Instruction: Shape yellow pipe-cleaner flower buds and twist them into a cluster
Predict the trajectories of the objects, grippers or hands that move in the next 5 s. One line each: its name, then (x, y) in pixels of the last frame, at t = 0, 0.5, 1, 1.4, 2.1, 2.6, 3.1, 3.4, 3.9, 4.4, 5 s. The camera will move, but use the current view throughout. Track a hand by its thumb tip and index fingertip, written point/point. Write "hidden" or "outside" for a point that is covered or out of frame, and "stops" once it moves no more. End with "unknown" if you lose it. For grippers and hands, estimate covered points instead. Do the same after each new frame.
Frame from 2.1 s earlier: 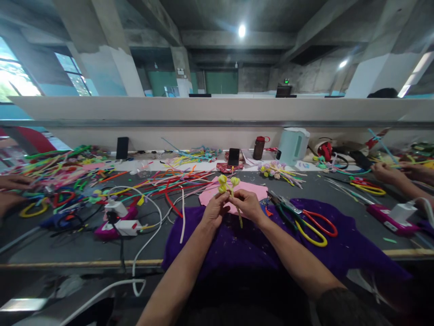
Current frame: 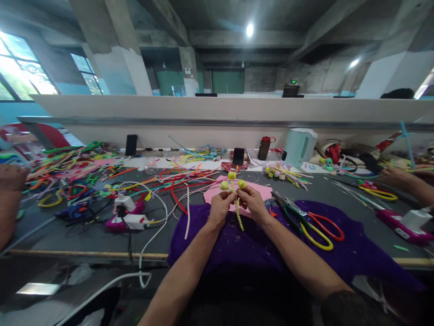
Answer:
yellow pipe-cleaner flower cluster: (234, 189) (229, 186) (235, 182) (227, 182) (222, 180) (239, 180) (286, 160) (291, 160) (288, 161) (287, 164) (286, 168)
left hand: (238, 193)/(237, 197) (234, 191)/(233, 193) (236, 193)/(236, 195) (234, 192)/(232, 195) (232, 189)/(229, 190) (236, 191)/(236, 191) (241, 194)/(240, 198) (243, 195)/(242, 200) (245, 199)/(243, 205) (245, 199)/(243, 205) (240, 195)/(239, 200)
right hand: (239, 192)/(238, 194) (235, 194)/(236, 197) (234, 197)/(237, 200) (231, 201)/(234, 204) (232, 197)/(232, 205) (237, 193)/(238, 197) (290, 171)/(289, 175) (301, 168)/(299, 168) (295, 167)/(294, 168) (291, 171)/(291, 172) (306, 242)/(286, 228)

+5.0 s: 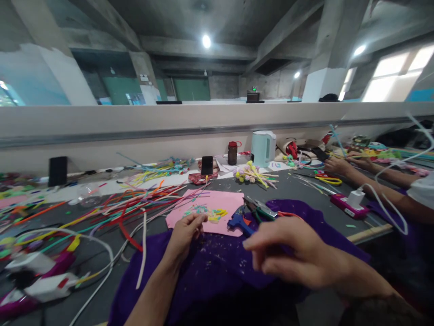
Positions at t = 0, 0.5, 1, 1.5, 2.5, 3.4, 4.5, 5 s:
green-handled pliers: (256, 210) (256, 210) (256, 210) (256, 210) (256, 210) (256, 210) (258, 207) (265, 207)
left hand: (206, 215)/(206, 220) (193, 212)/(195, 214) (207, 216)/(208, 220) (225, 215)/(227, 211) (196, 201)/(199, 199) (204, 253)/(207, 246) (222, 234)/(223, 226) (221, 232)/(223, 225)

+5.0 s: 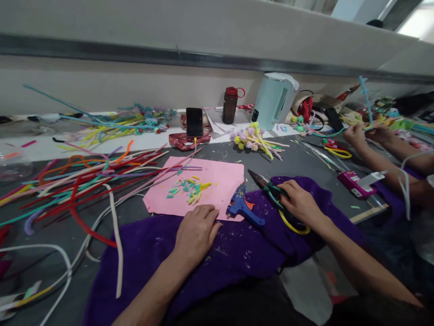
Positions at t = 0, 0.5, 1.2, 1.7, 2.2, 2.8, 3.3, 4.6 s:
green-handled pliers: (270, 189) (281, 182) stops
blue glue gun: (241, 208) (241, 208) (241, 207) (256, 198) (231, 211) stops
left hand: (219, 223)/(220, 213) (218, 224)/(220, 213) (219, 224)/(220, 214) (219, 225)/(220, 215) (213, 219)/(216, 209) (216, 225)/(220, 219) (217, 230)/(218, 223) (112, 225)/(108, 225)
right hand: (283, 195)/(276, 188) (294, 188)/(288, 181) (250, 221)/(251, 207) (266, 213)/(262, 198) (245, 228)/(238, 212) (230, 179)/(226, 177) stops

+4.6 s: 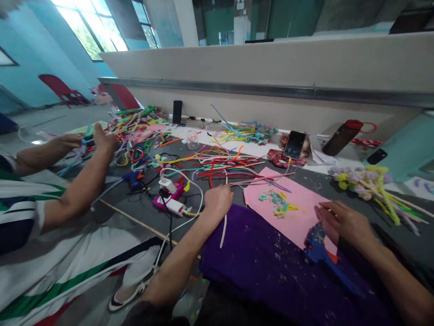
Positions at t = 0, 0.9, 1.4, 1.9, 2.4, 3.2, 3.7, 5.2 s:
bunch of straight red pipe cleaners: (231, 163) (231, 163) (231, 163) (226, 157) (220, 149) (226, 175) (228, 177) (235, 177)
left hand: (232, 194)/(227, 192) (230, 182)/(232, 179) (254, 197)/(253, 197) (254, 197)/(253, 197) (253, 198)/(253, 197) (244, 178)/(251, 179) (232, 174)/(238, 177) (243, 178)/(246, 181)
right hand: (322, 212)/(320, 206) (315, 208)/(311, 200) (248, 168)/(248, 168) unknown

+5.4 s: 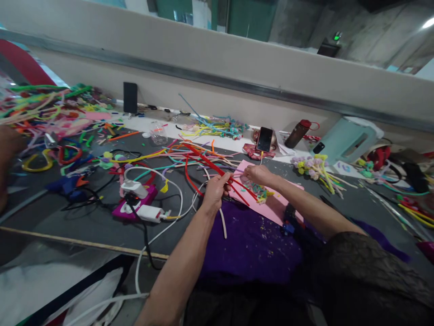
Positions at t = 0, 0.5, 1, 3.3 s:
bunch of straight red pipe cleaners: (220, 172) (220, 172) (221, 172) (237, 182)
left hand: (231, 174)/(233, 176) (232, 174)/(234, 178) (234, 175)/(235, 179) (248, 188)/(253, 193)
right hand: (247, 176)/(246, 176) (256, 172)/(252, 173) (258, 175)/(252, 176) (211, 151)/(210, 151)

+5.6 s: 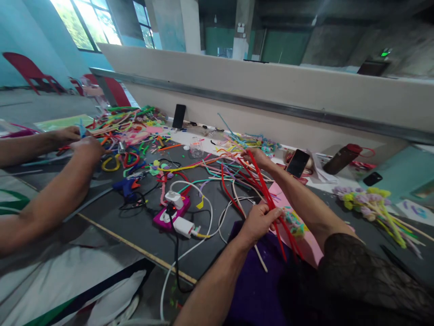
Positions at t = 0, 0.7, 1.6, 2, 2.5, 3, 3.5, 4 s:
bunch of straight red pipe cleaners: (271, 205) (273, 205) (273, 205) (274, 206) (281, 213) (282, 214) (283, 216) (288, 222)
bent red pipe cleaner: hidden hidden hidden (254, 171) (265, 150) (281, 149) (289, 124) (225, 196)
left hand: (282, 211)/(285, 216) (284, 211)/(285, 219) (285, 212)/(285, 219) (286, 212)/(286, 220) (293, 222)/(298, 229) (296, 225)/(300, 233) (297, 228)/(302, 234) (300, 237)/(308, 242)
right hand: (245, 157)/(243, 158) (249, 166)/(246, 164) (252, 178)/(251, 178) (257, 163)/(255, 164) (264, 162)/(264, 159) (276, 155)/(273, 150) (287, 139)/(288, 132) (236, 203)/(240, 199)

